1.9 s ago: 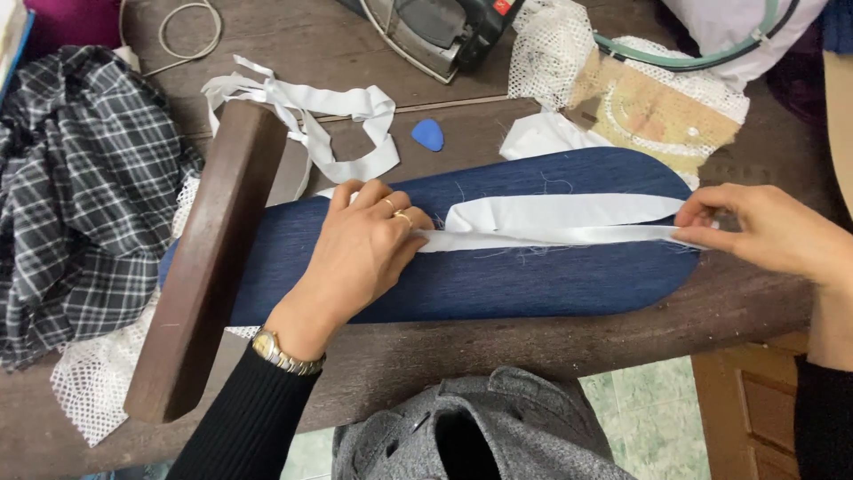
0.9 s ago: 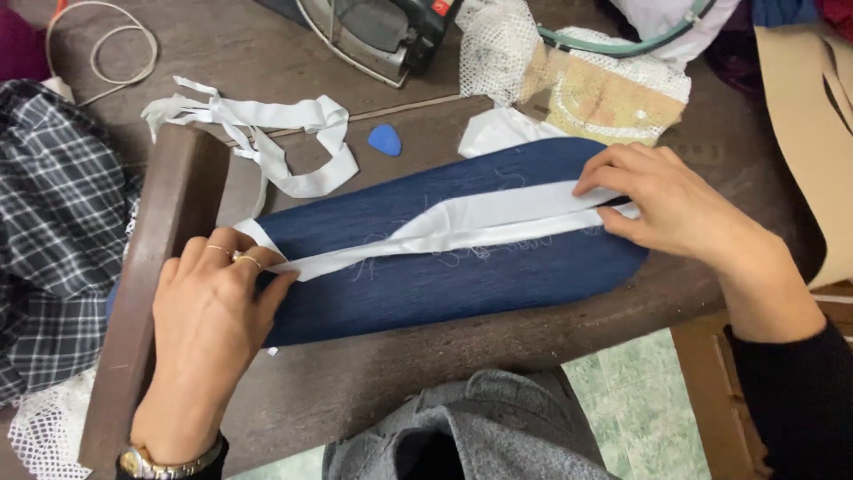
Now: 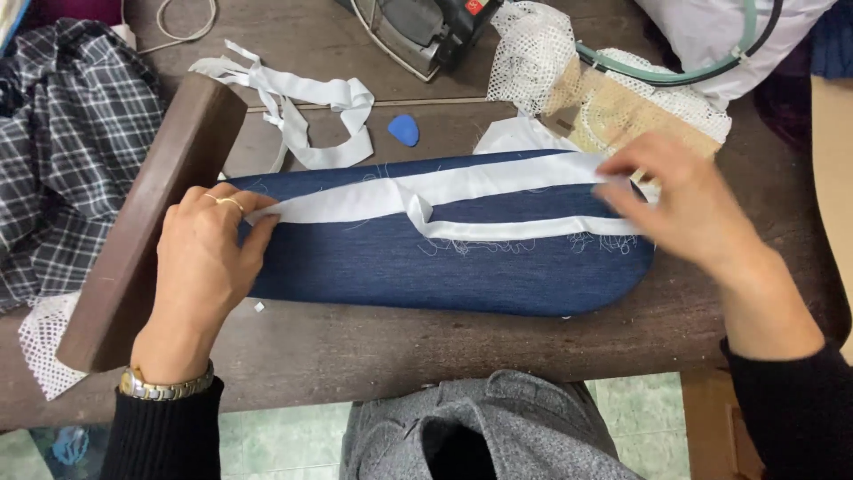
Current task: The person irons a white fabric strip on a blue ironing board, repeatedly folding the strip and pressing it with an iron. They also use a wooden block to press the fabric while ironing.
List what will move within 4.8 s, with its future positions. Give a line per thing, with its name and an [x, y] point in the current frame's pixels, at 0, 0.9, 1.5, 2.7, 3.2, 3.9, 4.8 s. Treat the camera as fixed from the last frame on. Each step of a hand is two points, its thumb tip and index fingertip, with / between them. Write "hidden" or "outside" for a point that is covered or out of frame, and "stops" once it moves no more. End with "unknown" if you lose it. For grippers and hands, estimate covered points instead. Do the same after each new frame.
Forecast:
long white fabric strip: [426, 200] [419, 216] [408, 213] [408, 209] [414, 213] [418, 214] [406, 210]
left hand: [271, 217]/[270, 207] [307, 217]/[335, 190] [390, 239]/[391, 205] [383, 226]/[391, 209] [413, 223]/[401, 205] [396, 215]/[395, 207] [345, 226]/[348, 219]
right hand: [600, 190]/[599, 178] [500, 215]/[481, 201] [415, 203]/[412, 207] [425, 206]/[420, 213] [426, 208]/[420, 211] [409, 218]/[405, 204] [428, 202]/[424, 201]

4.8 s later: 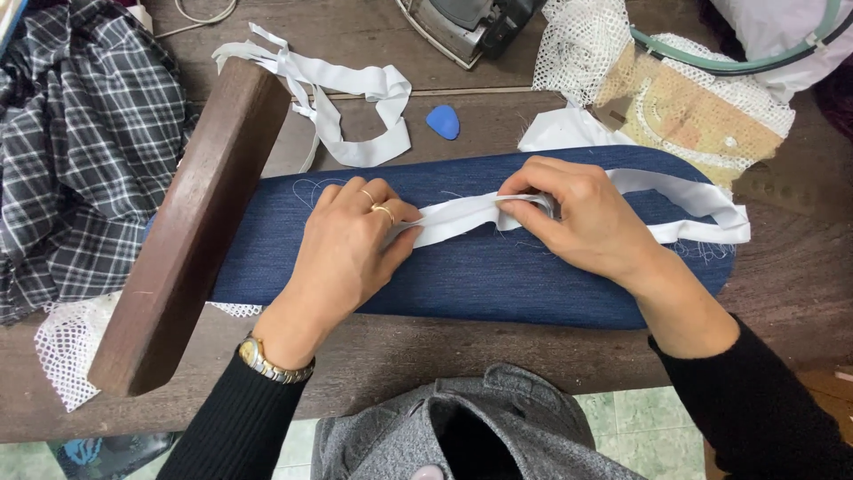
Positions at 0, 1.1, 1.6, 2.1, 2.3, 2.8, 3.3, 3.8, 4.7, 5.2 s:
long white fabric strip: [480, 212] [485, 208] [490, 207] [489, 200] [487, 202] [488, 202] [483, 223] [485, 244] [521, 241] [526, 245]
left hand: [409, 229]/[412, 221] [402, 214]/[402, 222] [390, 224]/[401, 208] [413, 211]/[409, 205] [418, 219]/[411, 206] [420, 215]/[419, 206] [414, 237]/[407, 239] [412, 302]/[413, 279] [501, 306]/[497, 233] [497, 304]/[498, 235]
right hand: [507, 203]/[502, 202] [522, 209]/[516, 214] [523, 200]/[520, 200] [516, 209]/[511, 202] [510, 205]/[508, 194] [513, 204]/[508, 191] [522, 224]/[504, 224] [530, 258]/[506, 248] [666, 254]/[645, 242] [624, 266]/[600, 253]

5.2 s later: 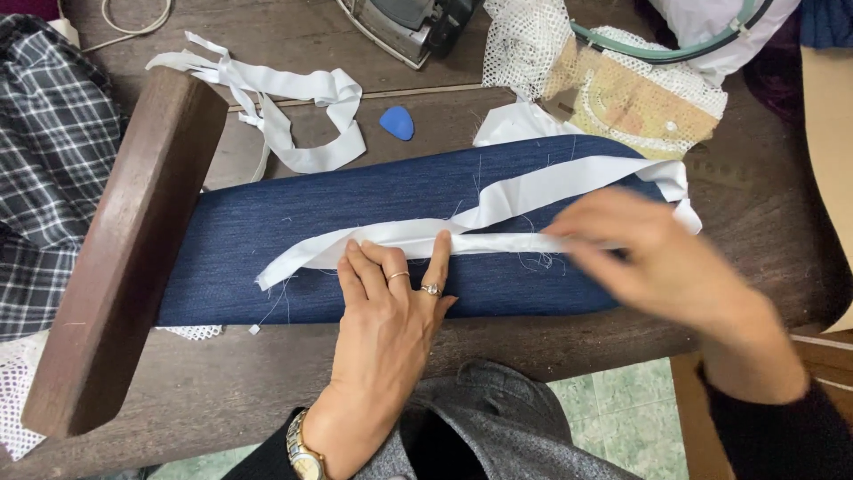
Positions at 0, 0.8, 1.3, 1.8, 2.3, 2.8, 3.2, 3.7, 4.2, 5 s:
long white fabric strip: [473, 237] [463, 237] [463, 238] [466, 235] [465, 236] [467, 234] [454, 225] [444, 218] [455, 230] [456, 240]
steam iron with red knob: [407, 24] [407, 24] [407, 24] [407, 24] [407, 24] [407, 24] [407, 24] [401, 6] [624, 27] [635, 295]
left hand: [452, 299]/[445, 230] [449, 297]/[449, 228] [449, 297]/[450, 230] [446, 298]/[451, 231] [443, 294]/[449, 231] [442, 297]/[449, 232] [383, 248]/[428, 217] [377, 245]/[416, 221] [402, 280]/[436, 230] [433, 297]/[442, 239]
right hand: [566, 250]/[544, 240] [501, 263]/[476, 259] [503, 260]/[475, 256] [501, 221]/[497, 177] [536, 198]/[530, 192] [547, 133]/[522, 137] outside outside outside [674, 292]/[666, 284]

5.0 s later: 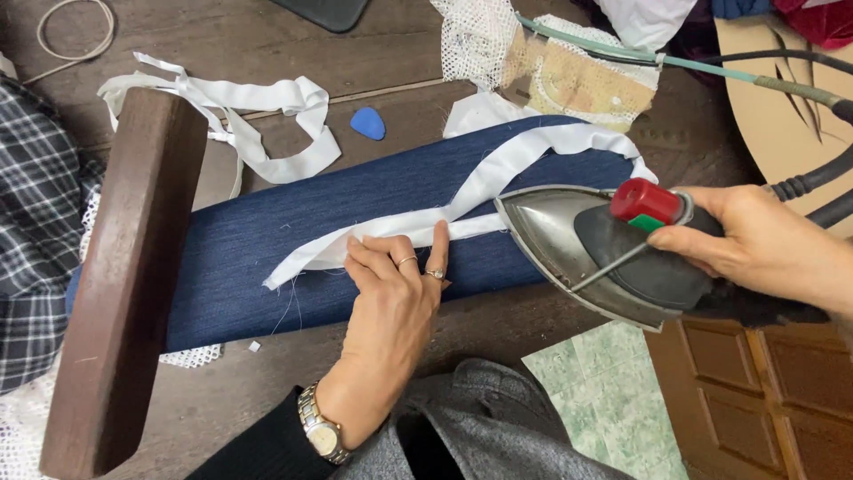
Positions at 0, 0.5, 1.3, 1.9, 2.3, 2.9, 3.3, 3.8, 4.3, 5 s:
long white fabric strip: [457, 220] [464, 216] [443, 222] [448, 217] [452, 223] [402, 231] [383, 236] [348, 244] [310, 261] [318, 258]
steam iron with red knob: [613, 253] [579, 254] [553, 270] [553, 277] [584, 292] [552, 267] [539, 264] [505, 262] [493, 256] [497, 256]
left hand: [442, 277]/[445, 221] [445, 280]/[450, 220] [415, 280]/[412, 224] [391, 278]/[400, 226] [390, 282]/[397, 228] [366, 282]/[368, 238] [353, 297]/[345, 244] [351, 317]/[336, 255] [294, 306]/[283, 276] [282, 269]/[273, 268]
right hand: [653, 237]/[644, 233] [626, 257]/[614, 240] [584, 286]/[587, 270] [566, 291]/[592, 292] [604, 298]/[629, 297] [546, 277]/[584, 276] [532, 282]/[560, 260] [487, 287]/[529, 252] [471, 285]/[519, 261] [478, 289]/[520, 261]

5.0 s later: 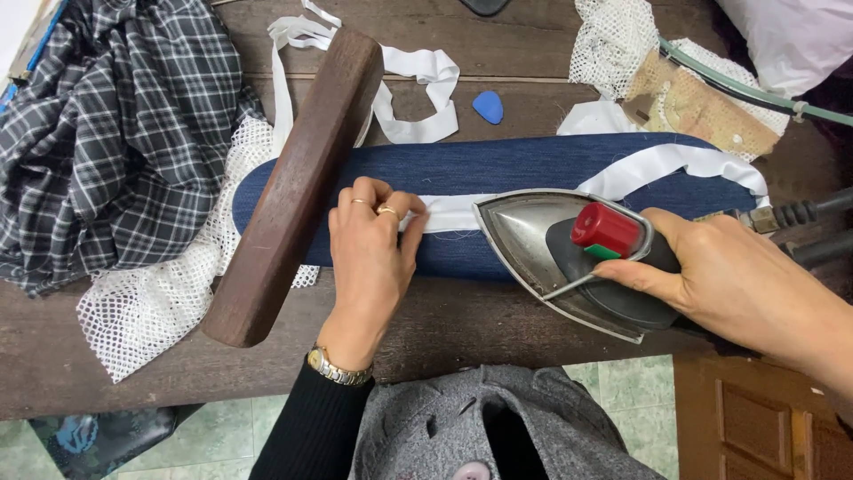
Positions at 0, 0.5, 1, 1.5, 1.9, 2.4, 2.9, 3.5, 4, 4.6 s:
long white fabric strip: [458, 212] [459, 210] [458, 209] [454, 210] [441, 208] [414, 207] [578, 207] stops
steam iron with red knob: [584, 259] [583, 258] [582, 258] [574, 257] [558, 253] [522, 246] [528, 244] [483, 238] [560, 269] [669, 311]
dark wooden block: [295, 187] [295, 187] [295, 187] [295, 187] [295, 187] [295, 187] [314, 161] [322, 156] [336, 203] [375, 225]
left hand: [422, 215]/[417, 211] [419, 219]/[398, 211] [418, 211]/[403, 213] [397, 214]/[401, 208] [406, 214]/[412, 204] [399, 212]/[402, 194] [278, 244]/[247, 211] [331, 217]/[275, 148] [315, 252]/[301, 175] [372, 259]/[390, 186]
right hand: [605, 274]/[647, 259] [604, 273]/[643, 259] [603, 272]/[639, 259] [596, 279]/[643, 258] [574, 276]/[635, 254] [525, 262]/[579, 235] [537, 262]/[605, 245] [471, 261]/[536, 223] [579, 290]/[625, 256] [716, 331]/[743, 318]

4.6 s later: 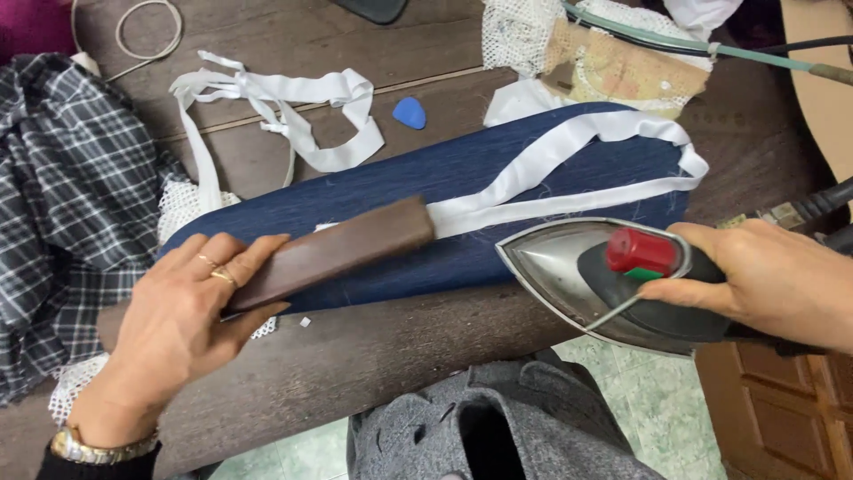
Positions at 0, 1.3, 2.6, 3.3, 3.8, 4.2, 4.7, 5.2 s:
long white fabric strip: [493, 208] [493, 208] [493, 208] [506, 198] [458, 219] [448, 218] [430, 215] [432, 229]
steam iron with red knob: [613, 277] outside [399, 0] stops
dark wooden block: [293, 264] [438, 224] [185, 200] [201, 193] stops
left hand: [282, 304]/[280, 229] [434, 211]/[454, 187] [189, 231]/[169, 189] [414, 228]/[399, 202] [290, 289]/[269, 288] unknown
right hand: [646, 294]/[672, 274] outside [652, 214]/[635, 214] [739, 160]/[721, 161] [737, 131]/[720, 128] [684, 130]/[673, 120] [579, 175]/[580, 164] [620, 186]/[618, 183]

